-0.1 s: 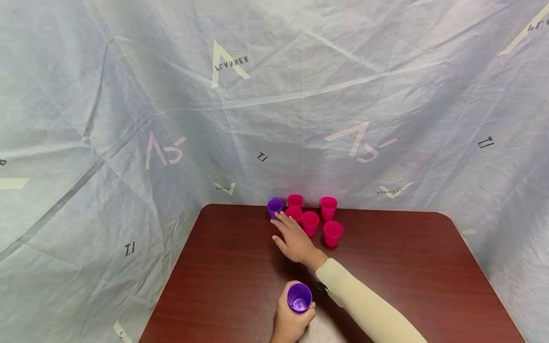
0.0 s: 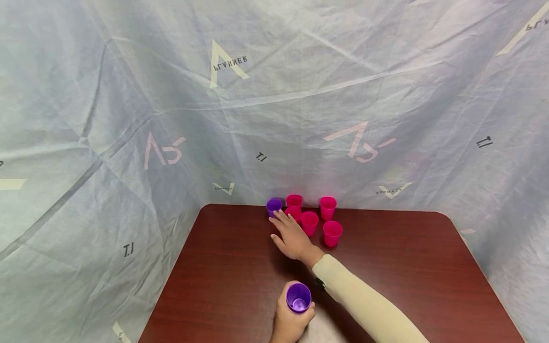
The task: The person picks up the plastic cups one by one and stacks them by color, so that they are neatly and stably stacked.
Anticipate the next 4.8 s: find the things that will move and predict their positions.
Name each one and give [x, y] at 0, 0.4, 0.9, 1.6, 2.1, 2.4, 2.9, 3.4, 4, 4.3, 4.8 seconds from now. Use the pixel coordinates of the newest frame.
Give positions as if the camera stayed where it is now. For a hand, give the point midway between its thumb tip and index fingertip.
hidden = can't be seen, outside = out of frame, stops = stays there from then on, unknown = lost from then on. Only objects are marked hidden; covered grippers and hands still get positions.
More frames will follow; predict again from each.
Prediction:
purple plastic cup: [274, 207] [274, 207] [273, 206] [269, 213] [268, 218] [273, 220] [281, 226] [289, 233] [297, 254] [300, 267] [305, 284]
right hand: [272, 227] [271, 218] [271, 218] [272, 221] [269, 223] [272, 219] [276, 226] [282, 232] [292, 239] [293, 250] [295, 270]

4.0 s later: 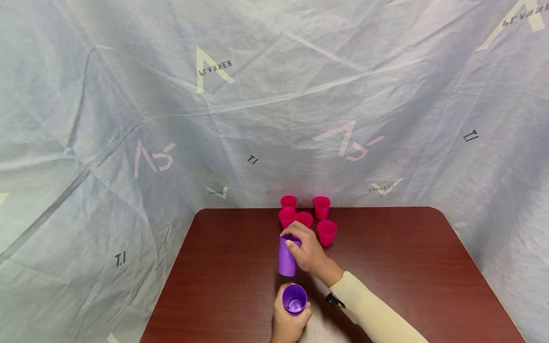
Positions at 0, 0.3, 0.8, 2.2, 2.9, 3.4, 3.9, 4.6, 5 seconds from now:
stack of purple plastic cups: [294, 300] [294, 302] [295, 309] [292, 307] [277, 297] stops
purple plastic cup: [287, 255] [290, 268] [295, 285] [292, 299] [276, 289] [272, 287] stops
left hand: [306, 296] [305, 295] [304, 297] [304, 295] [285, 287] [282, 284] [286, 289] stops
right hand: [285, 240] [286, 251] [288, 271] [287, 301] [271, 291] [266, 289] [296, 255] [319, 228] [321, 231]

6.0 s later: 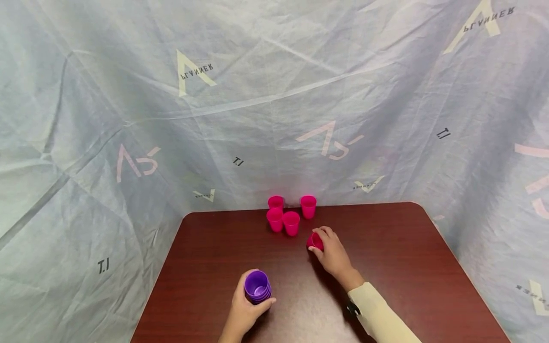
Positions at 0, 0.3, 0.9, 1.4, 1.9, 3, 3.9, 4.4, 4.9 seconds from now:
pink plastic cup: [315, 242] [314, 247] [319, 267] [317, 278] [317, 283] [313, 289] stops
left hand: [267, 286] [263, 284] [269, 284] [273, 286] [293, 296] [312, 286] [318, 287] stops
right hand: [312, 240] [312, 245] [315, 262] [311, 274] [310, 283] [308, 285] [302, 243] [295, 233] [293, 232]

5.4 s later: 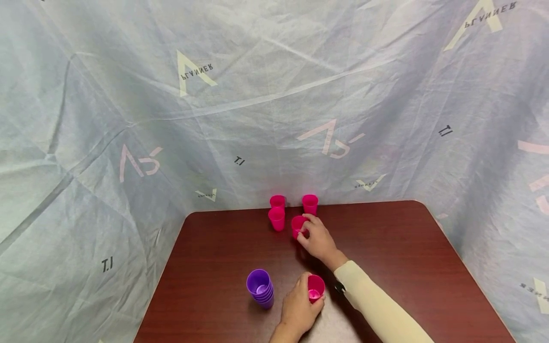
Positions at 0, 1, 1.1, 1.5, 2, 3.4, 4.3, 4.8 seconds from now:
pink plastic cup: [298, 228] [316, 265] [317, 269] [316, 274] [314, 283] [314, 287] stops
right hand: [302, 235] [316, 251] [316, 255] [313, 265] [310, 280] [309, 244] [302, 212] [305, 205]

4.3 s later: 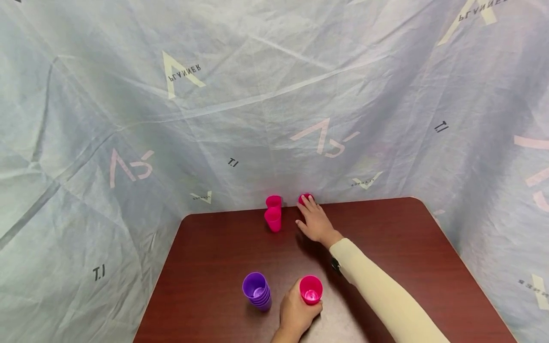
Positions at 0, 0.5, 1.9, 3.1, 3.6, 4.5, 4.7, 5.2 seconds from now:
pink plastic cup: [305, 201] [305, 203] [305, 210] [306, 226] [304, 229] [310, 256] [310, 263] [308, 277]
right hand: [298, 212] [301, 205] [302, 209] [303, 226] [306, 218] [304, 239] [303, 246] [301, 266]

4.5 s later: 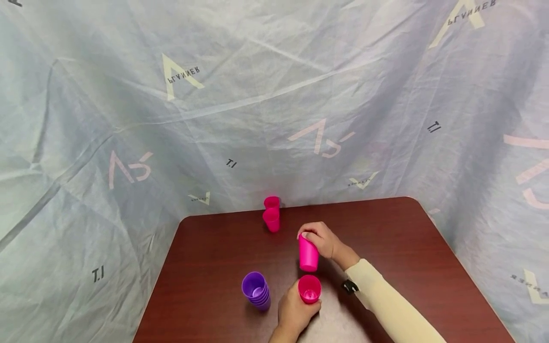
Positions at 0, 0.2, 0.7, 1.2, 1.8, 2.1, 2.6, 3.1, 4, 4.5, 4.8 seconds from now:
pink plastic cup: [308, 252] [308, 259] [306, 274] [305, 282] [304, 287] stops
left hand: [316, 295] [316, 296] [315, 297] [315, 297] [313, 296] [312, 291] [313, 281] [317, 281] [316, 286] stops
right hand: [302, 238] [301, 245] [299, 265] [300, 282] [300, 292] [301, 292] [292, 281] [289, 277] [285, 243] [272, 236] [272, 232]

